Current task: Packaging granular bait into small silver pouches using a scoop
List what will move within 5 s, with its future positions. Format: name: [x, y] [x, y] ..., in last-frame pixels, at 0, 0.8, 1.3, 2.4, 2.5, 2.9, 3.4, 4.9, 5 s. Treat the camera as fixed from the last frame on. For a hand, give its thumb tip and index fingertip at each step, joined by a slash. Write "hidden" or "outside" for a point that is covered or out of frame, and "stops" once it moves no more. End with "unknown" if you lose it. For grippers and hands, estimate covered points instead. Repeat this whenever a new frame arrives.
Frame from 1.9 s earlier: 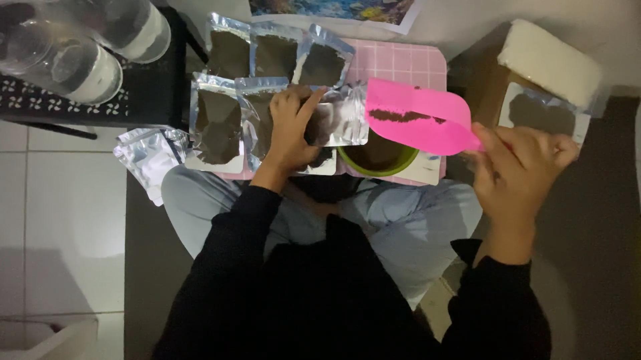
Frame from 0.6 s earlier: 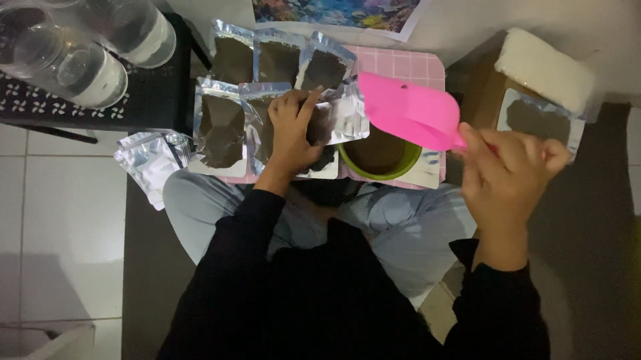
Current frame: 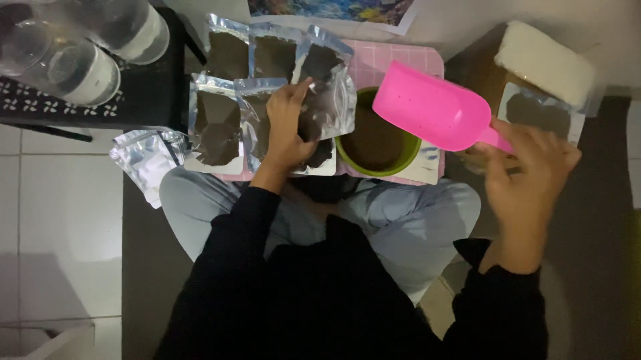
pink plastic scoop: [439, 110] [385, 137] [399, 138] [390, 132] [396, 128] [418, 119] stops
left hand: [319, 129]/[310, 81] [318, 129]/[312, 84] [318, 127]/[311, 82] [319, 138]/[311, 82] [321, 139]/[311, 82] [322, 130]/[315, 82] [323, 131]/[321, 90] stops
right hand: [490, 150]/[492, 124] [412, 157]/[418, 138] [424, 170]/[438, 157] [406, 163]/[418, 153] [412, 162]/[426, 153] [449, 151]/[463, 142] [459, 135]/[468, 127] [467, 128]/[467, 122] [458, 131]/[466, 122]

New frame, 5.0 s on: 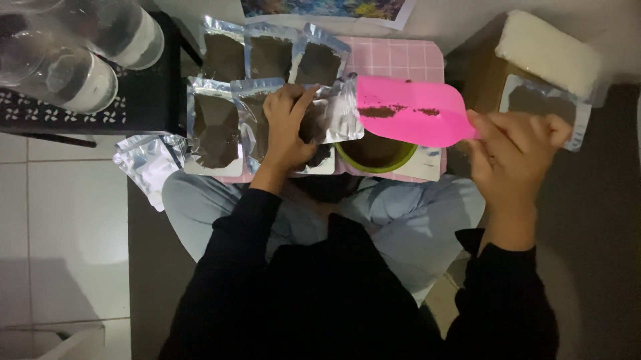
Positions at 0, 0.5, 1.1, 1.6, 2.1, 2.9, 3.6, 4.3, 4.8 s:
pink plastic scoop: [418, 112] [416, 112] [413, 111] [409, 113] [411, 110] [428, 118] [384, 136] [400, 133] [396, 128]
right hand: [460, 124]/[467, 115] [468, 126]/[466, 116] [465, 123]/[464, 117] [470, 122]/[454, 119] [470, 123]/[460, 116] [459, 134]/[471, 121] [407, 158]/[416, 143] [421, 168]/[436, 157] [408, 166]/[424, 157]

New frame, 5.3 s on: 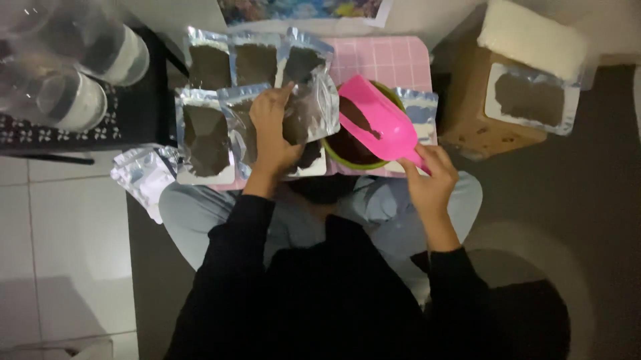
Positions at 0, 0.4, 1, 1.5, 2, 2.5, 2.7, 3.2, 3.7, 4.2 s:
pink plastic scoop: [382, 122] [381, 125] [405, 109] [397, 99] stops
right hand: [395, 157]/[411, 147] [394, 160]/[410, 150] [436, 139]/[450, 130] [447, 115]/[451, 105] [451, 113]/[453, 100] [455, 115]/[452, 101] [450, 116]/[450, 103] [450, 116]/[450, 102] [447, 116]/[447, 108] [459, 114]/[449, 107]

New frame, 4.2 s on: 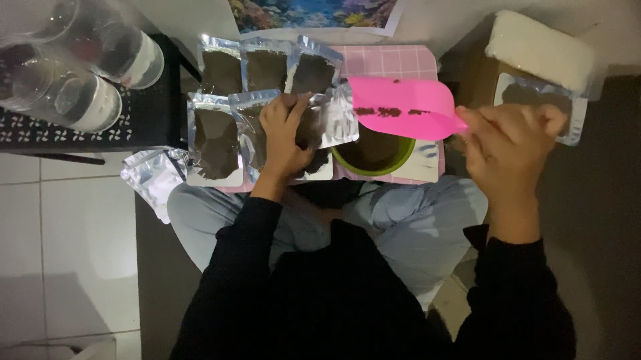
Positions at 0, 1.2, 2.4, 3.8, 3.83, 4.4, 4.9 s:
pink plastic scoop: [407, 109] [393, 111] [402, 138] [395, 132] [395, 131] [390, 131] [384, 121]
right hand: [467, 121]/[457, 113] [448, 118]/[437, 116] [430, 145]/[437, 138] [415, 165]/[428, 151] [414, 166]/[429, 153] [401, 171]/[416, 164] [392, 161]/[410, 151]

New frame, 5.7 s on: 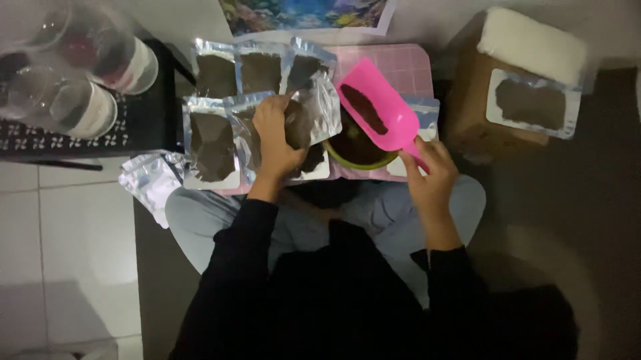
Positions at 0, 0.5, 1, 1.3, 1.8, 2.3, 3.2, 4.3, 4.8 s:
pink plastic scoop: [382, 108] [384, 109] [389, 106] [397, 112] [396, 107] [397, 108] [396, 110] [391, 108] [390, 111]
right hand: [398, 150]/[410, 137] [401, 150]/[414, 138] [410, 147]/[423, 133] [428, 142]/[442, 126] [439, 124]/[448, 109] [449, 118]/[448, 108] [459, 123]/[446, 106] [440, 123]/[440, 110] [437, 136]/[436, 124]

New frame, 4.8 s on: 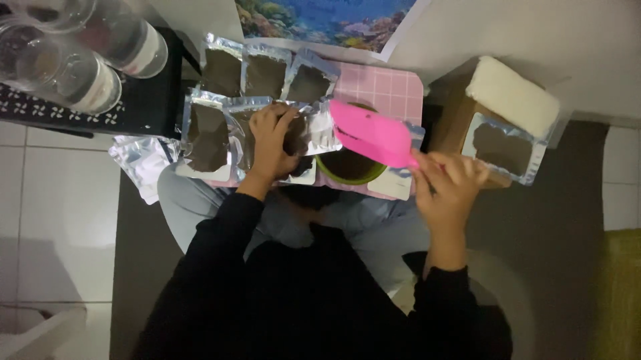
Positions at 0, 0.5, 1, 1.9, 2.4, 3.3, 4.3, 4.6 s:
pink plastic scoop: [376, 137] [378, 135] [376, 135] [378, 132] [374, 132] [392, 153] [364, 149] [375, 149]
right hand: [412, 166]/[412, 156] [414, 165]/[412, 154] [411, 162]/[410, 153] [416, 161]/[415, 150] [410, 160]/[407, 149] [421, 176]/[421, 158] [391, 175]/[398, 161] [400, 181]/[410, 169]

